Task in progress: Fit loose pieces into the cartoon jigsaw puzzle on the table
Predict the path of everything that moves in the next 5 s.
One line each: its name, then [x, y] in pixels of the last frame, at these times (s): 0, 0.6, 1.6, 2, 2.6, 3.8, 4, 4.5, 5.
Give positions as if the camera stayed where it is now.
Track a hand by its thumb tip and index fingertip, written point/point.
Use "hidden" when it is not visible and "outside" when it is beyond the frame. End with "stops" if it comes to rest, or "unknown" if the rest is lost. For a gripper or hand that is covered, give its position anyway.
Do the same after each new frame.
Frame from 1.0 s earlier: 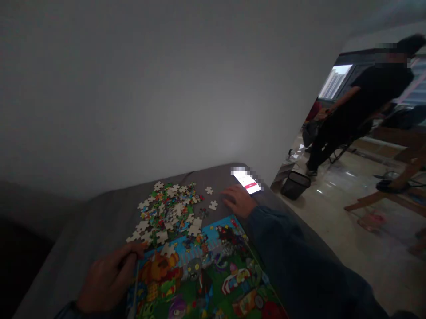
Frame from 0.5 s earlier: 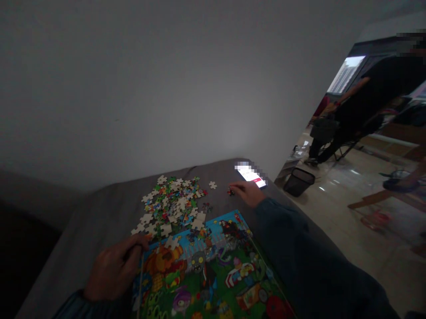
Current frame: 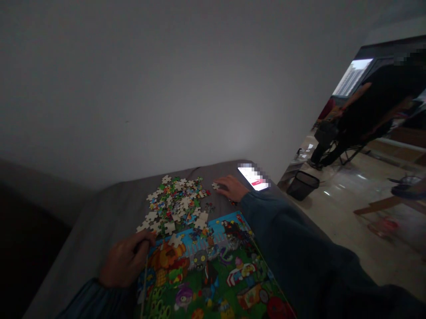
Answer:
green jigsaw piece: [216, 186] [202, 193] [215, 183] stops
blue jigsaw piece: [202, 219] [202, 219] [202, 219] [202, 219] [202, 222] [224, 205] [225, 203] [229, 198] hidden
left hand: [147, 238]/[153, 246] [135, 232]/[143, 237] [135, 229]/[144, 234] [137, 231]/[145, 234] [138, 229]/[146, 233] [140, 230]/[149, 233] stops
right hand: [218, 190]/[214, 183] [204, 197]/[204, 191] [216, 186]/[215, 180] [208, 198]/[205, 193] [196, 229]/[198, 218] [220, 204]/[216, 199] [214, 217]/[207, 215] [228, 195]/[224, 193] [202, 210]/[205, 203]

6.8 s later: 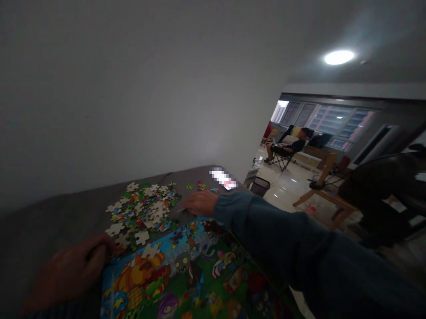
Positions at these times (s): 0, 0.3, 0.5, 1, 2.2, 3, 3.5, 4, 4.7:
white-backed jigsaw piece: hidden hidden hidden hidden [161, 211] [164, 215] [164, 216] [177, 201] [201, 180]
right hand: [187, 209]/[183, 210] [197, 194]/[195, 189] [194, 195]/[191, 190] [175, 215]/[167, 212] [162, 215]/[163, 209] [166, 222]/[168, 218] [164, 221]/[168, 214] [176, 211]/[178, 204] [202, 182]/[201, 179]

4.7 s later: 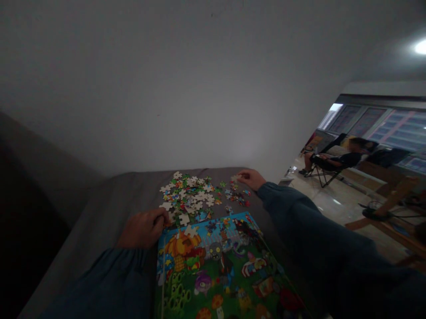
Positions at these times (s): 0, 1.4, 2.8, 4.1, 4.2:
yellow-orange jigsaw piece: [208, 188] [208, 188] [209, 188] [218, 172] [221, 171]
right hand: [236, 180]/[235, 176] [232, 198]/[230, 198] [207, 190]/[207, 184] [215, 175]/[215, 171] [218, 174]/[218, 171]

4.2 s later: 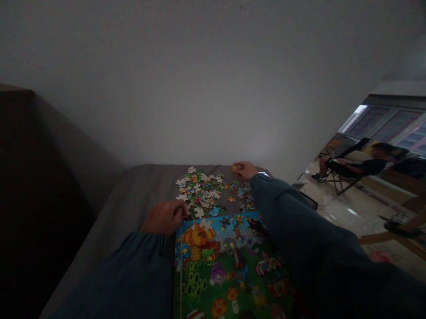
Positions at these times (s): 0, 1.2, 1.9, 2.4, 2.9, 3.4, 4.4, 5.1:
white-backed blue jigsaw piece: [207, 224] [207, 224] [207, 224] [207, 224] [207, 224] [207, 224] [207, 224] [206, 205]
left hand: [180, 209]/[186, 216] [180, 209]/[185, 216] [181, 209]/[185, 216] [180, 210]/[185, 216] [180, 209]/[186, 216] [181, 209]/[186, 215] [188, 211]/[192, 210] [195, 204]/[194, 207]
right hand: [231, 171]/[231, 168] [225, 186]/[223, 181] [228, 187]/[226, 182] [227, 189]/[224, 184] [214, 198]/[210, 193] [225, 187]/[223, 187] [207, 236]/[202, 223] [205, 212]/[205, 205]

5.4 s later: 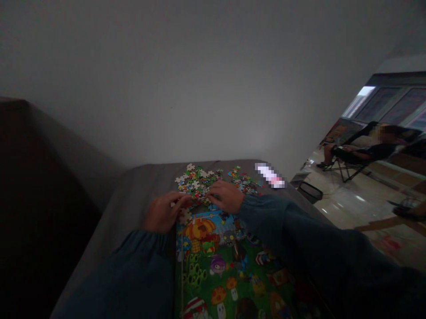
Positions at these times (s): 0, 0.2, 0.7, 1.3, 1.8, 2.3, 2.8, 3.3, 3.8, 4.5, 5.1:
white-backed blue jigsaw piece: [210, 197] [227, 185] hidden hidden hidden hidden hidden hidden hidden hidden hidden
orange jigsaw piece: hidden hidden hidden hidden hidden hidden hidden hidden [183, 197] [174, 200] [158, 213]
left hand: [189, 196]/[190, 199] [176, 194]/[174, 190] [188, 206]/[188, 208] [185, 208]/[184, 203] [185, 210]/[181, 209] [179, 201]/[177, 201] [178, 201]/[178, 201] [176, 201]/[177, 193] [176, 200]/[178, 195] [178, 200]/[175, 196] [177, 194]/[182, 192]
right hand: [210, 196]/[208, 197] [226, 183]/[225, 186] [210, 196]/[209, 193] [213, 193]/[213, 192] [216, 192]/[215, 191] [221, 194]/[219, 191] [225, 187]/[224, 186] [218, 193]/[215, 188] [217, 194]/[216, 193] [217, 194]/[218, 192] [205, 204]/[202, 201]

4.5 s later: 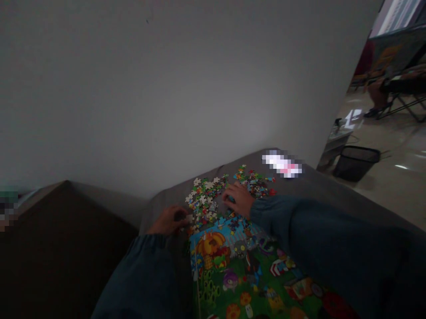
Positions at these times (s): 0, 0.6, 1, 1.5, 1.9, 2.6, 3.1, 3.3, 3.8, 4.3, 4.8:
orange jigsaw piece: [188, 219] [178, 235] stops
white-backed teal jigsaw piece: hidden hidden hidden hidden hidden hidden [205, 216] [205, 218] [185, 210] hidden hidden
right hand: [223, 205]/[224, 202] [211, 221]/[208, 217] [209, 218]/[207, 216] [212, 218]/[210, 213] [216, 201]/[212, 198] [212, 217]/[214, 213] [211, 219]/[214, 216] [212, 218]/[214, 215] [211, 223]/[212, 216] [211, 211]/[210, 206] [205, 219]/[209, 215]

